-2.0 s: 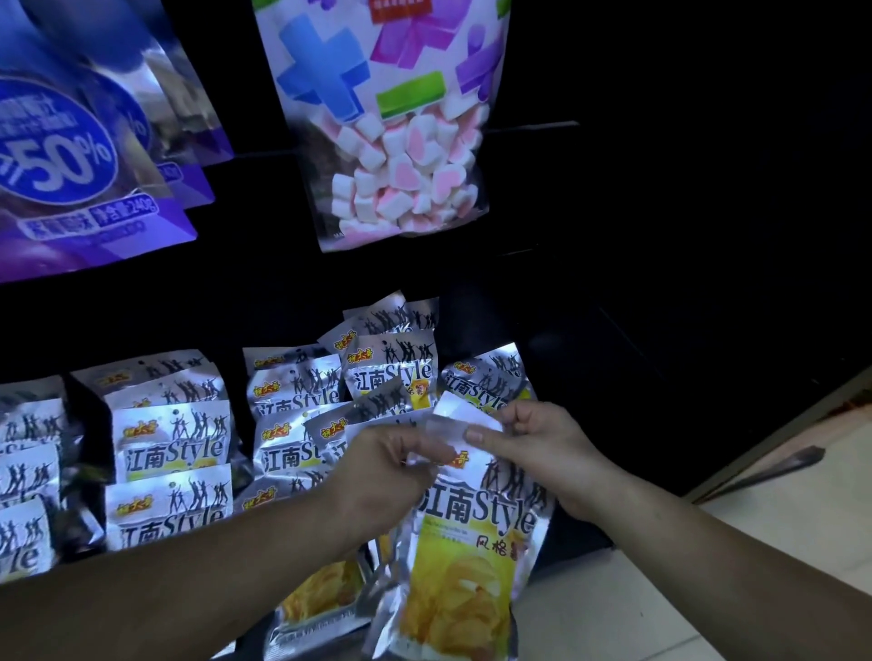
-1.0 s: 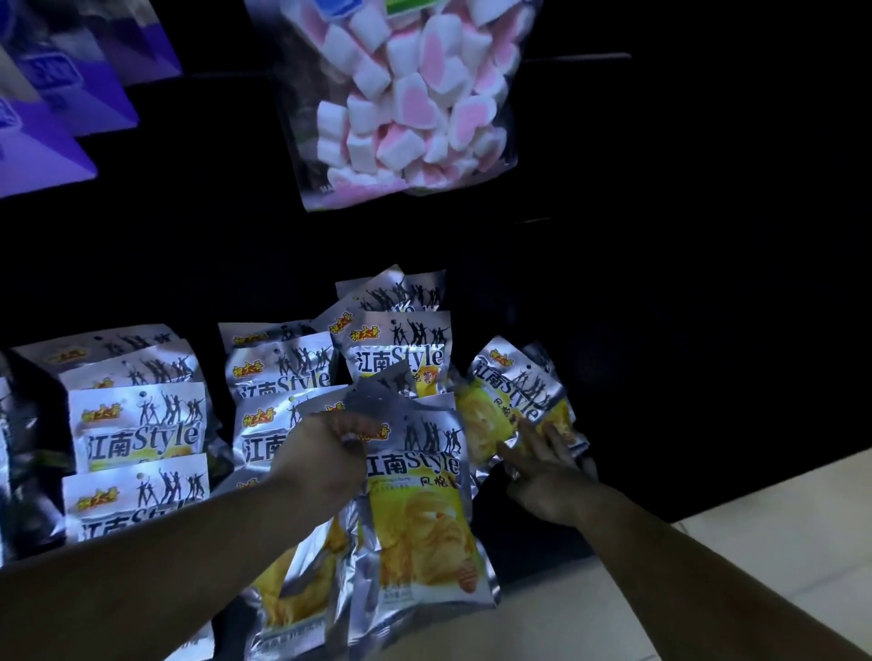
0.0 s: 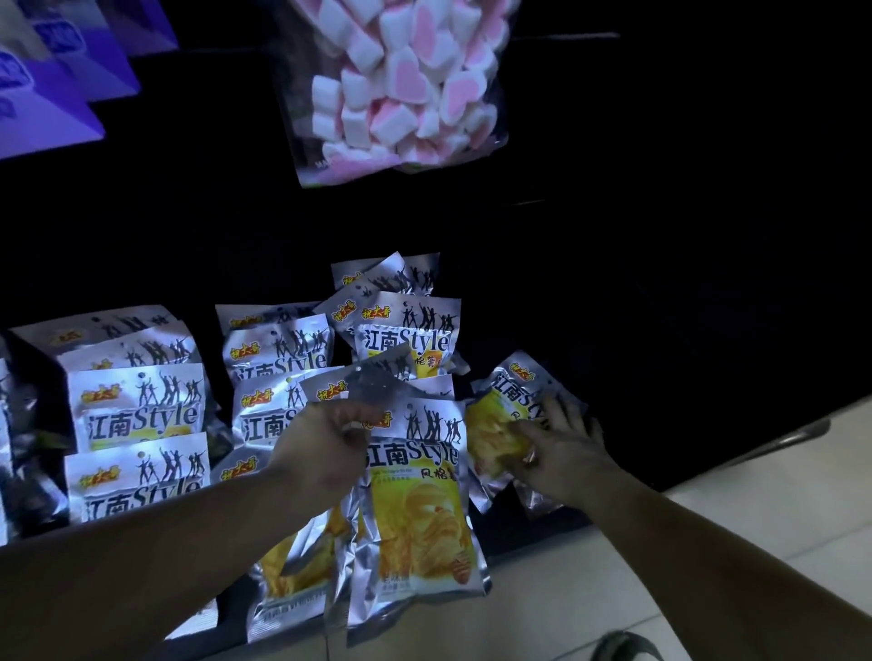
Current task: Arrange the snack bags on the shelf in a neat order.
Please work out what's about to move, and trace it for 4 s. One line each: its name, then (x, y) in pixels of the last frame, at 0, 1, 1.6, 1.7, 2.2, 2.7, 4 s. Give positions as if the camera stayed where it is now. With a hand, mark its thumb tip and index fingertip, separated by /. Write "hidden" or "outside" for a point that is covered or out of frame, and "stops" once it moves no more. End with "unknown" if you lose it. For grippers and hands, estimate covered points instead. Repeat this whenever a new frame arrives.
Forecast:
bunch of silver and yellow snack bags: (416, 511) (423, 530) (461, 526) (489, 529) (476, 519) (426, 501) (497, 446)
silver and yellow snack bag: (511, 420) (513, 398) hidden hidden hidden hidden (585, 451)
left hand: (354, 425)/(383, 410) (379, 444)/(407, 440) (405, 425)/(409, 426) (420, 430)/(425, 431) (402, 425)/(401, 420) (252, 488)/(226, 465) (431, 357)/(466, 354)
right hand: (505, 460)/(510, 419) (471, 433)/(496, 420) (490, 432)/(545, 397) (488, 440)/(571, 379) (482, 448)/(546, 399) (426, 434)/(442, 425) (584, 405)/(578, 422)

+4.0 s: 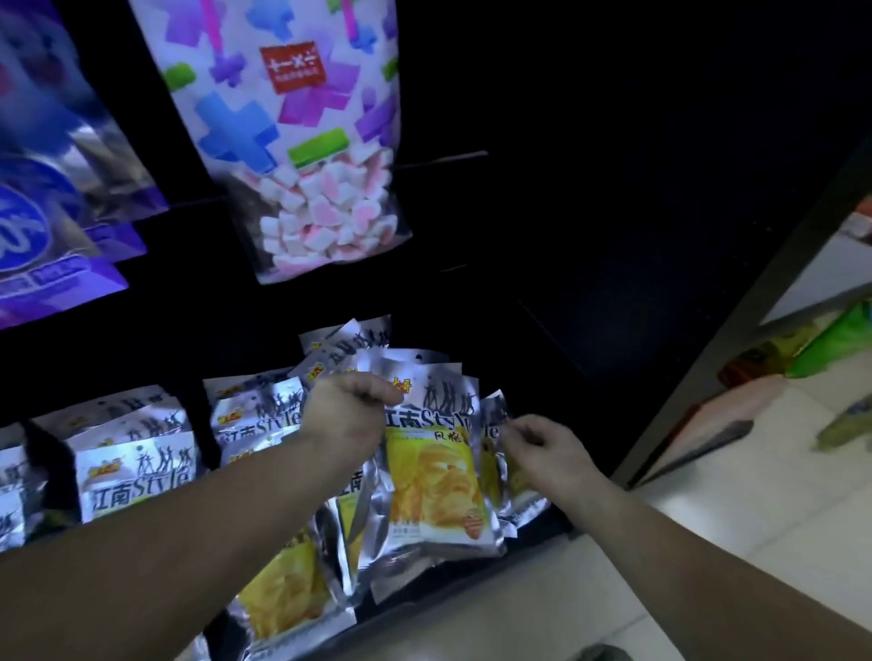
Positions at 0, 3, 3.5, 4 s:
bunch of silver and yellow snack bags: (431, 466) hidden (481, 476) (479, 469)

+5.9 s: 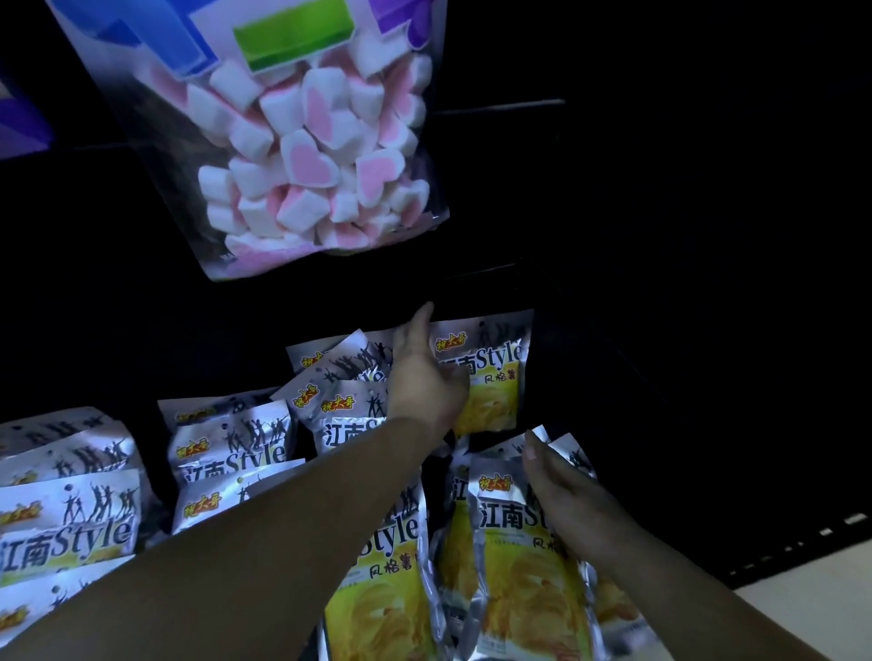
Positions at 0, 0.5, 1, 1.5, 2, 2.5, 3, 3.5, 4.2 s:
bunch of silver and yellow snack bags: (525, 552) (525, 582) (540, 596) (540, 606) (540, 607) (532, 610) outside (553, 644) (544, 625)
silver and yellow snack bag: (484, 372) (467, 378) stops
silver and yellow snack bag: (381, 579) (381, 579) (381, 579) (381, 579) (375, 607) (366, 589) (370, 590) (372, 578) (372, 578)
left hand: (461, 366)/(435, 300) (519, 544)/(480, 495) (527, 543)/(493, 519) (509, 545)/(515, 519) outside/(439, 595) outside/(402, 592) outside/(427, 653) outside/(526, 592) (517, 545)/(493, 502)
right hand: (524, 444)/(523, 422) (533, 491)/(531, 487) (556, 552)/(575, 534) (537, 580)/(542, 494) (450, 623)/(443, 542) (431, 607)/(439, 528) (458, 620)/(450, 561) (574, 626)/(590, 587) (535, 592)/(570, 532)

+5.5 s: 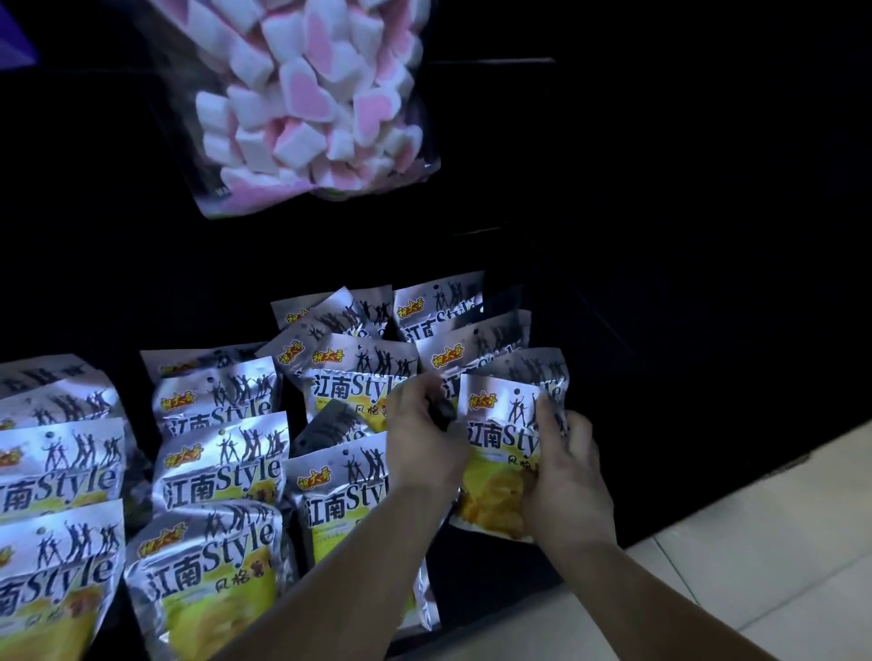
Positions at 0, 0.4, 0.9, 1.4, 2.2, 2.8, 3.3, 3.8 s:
bunch of silver and yellow snack bags: (500, 454) (526, 461) (518, 484) (519, 506) (458, 474) stops
silver and yellow snack bag: (347, 515) (347, 515) (347, 515) (347, 515) (365, 538) (381, 546) (372, 522) (374, 502)
left hand: (463, 415)/(454, 388) (485, 497)/(496, 458) (475, 493)/(490, 479) (458, 473)/(460, 441) (331, 561)/(331, 531) (358, 564)/(355, 501) (352, 487)/(324, 471) (319, 470)/(297, 461)
right hand: (533, 479)/(548, 393) (556, 465)/(550, 401) (525, 560)/(510, 477) (499, 469)/(510, 432) (384, 512)/(394, 488) (385, 505)/(393, 476) (411, 501)/(386, 456) (423, 467)/(408, 436)

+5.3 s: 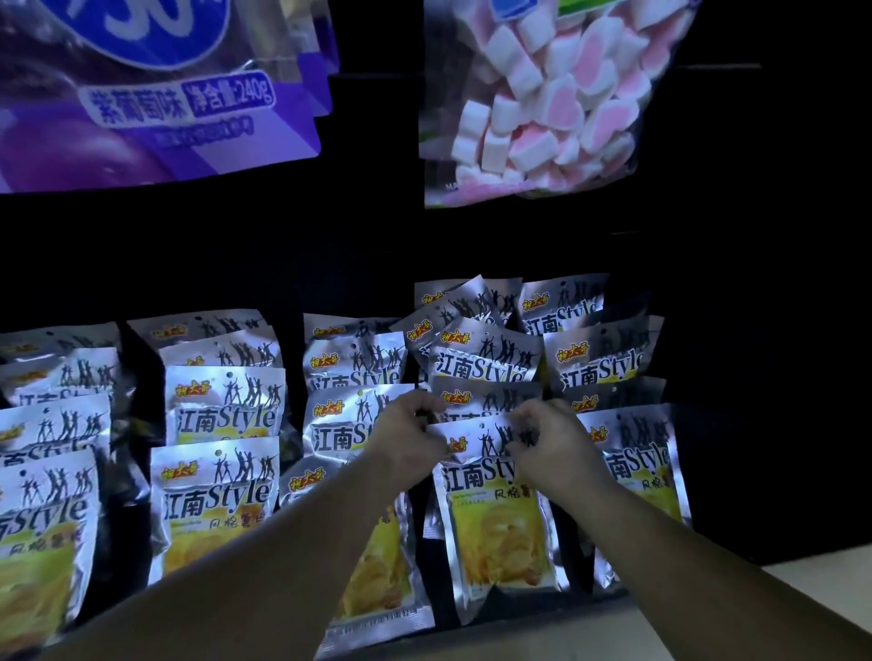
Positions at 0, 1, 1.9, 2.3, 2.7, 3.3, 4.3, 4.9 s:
silver and yellow snack bag: (497, 511) (497, 511) (497, 511) (497, 511) (497, 511) (497, 511) (497, 511) (507, 470)
silver and yellow snack bag: (447, 311) (447, 311) (461, 312) (460, 315) (479, 306) (469, 307) stops
left hand: (435, 435)/(449, 413) (437, 343)/(440, 347) (419, 342)/(422, 312) (421, 328)/(435, 329) (450, 311)/(461, 285) (452, 426)/(448, 409) (462, 451)/(465, 442) (453, 415)/(449, 404)
right hand: (508, 439)/(508, 417) (520, 391)/(505, 338) (470, 334)/(477, 307) (491, 340)/(490, 313) (517, 366)/(510, 324) (503, 418)/(498, 400) (521, 439)/(512, 432) (501, 491)/(493, 440)

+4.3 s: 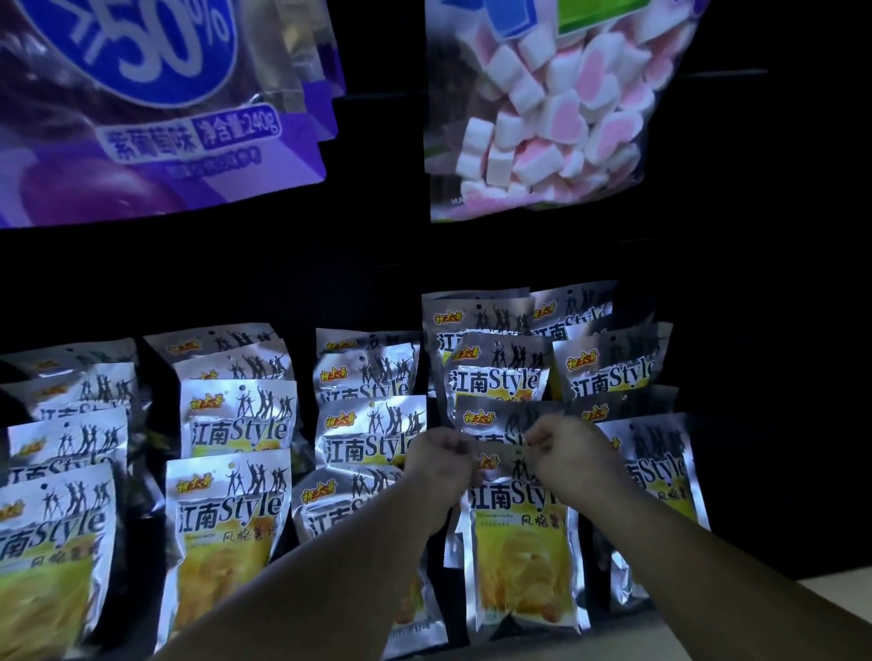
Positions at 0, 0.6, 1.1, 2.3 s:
silver and yellow snack bag: (522, 538) (519, 482) (518, 501) (519, 509)
left hand: (472, 463)/(475, 453) (463, 426)/(459, 414) (474, 538)/(479, 505) (488, 571)/(477, 510)
right hand: (533, 450)/(523, 443) (513, 504)/(504, 451) (504, 543)/(508, 472) (515, 539)/(523, 491)

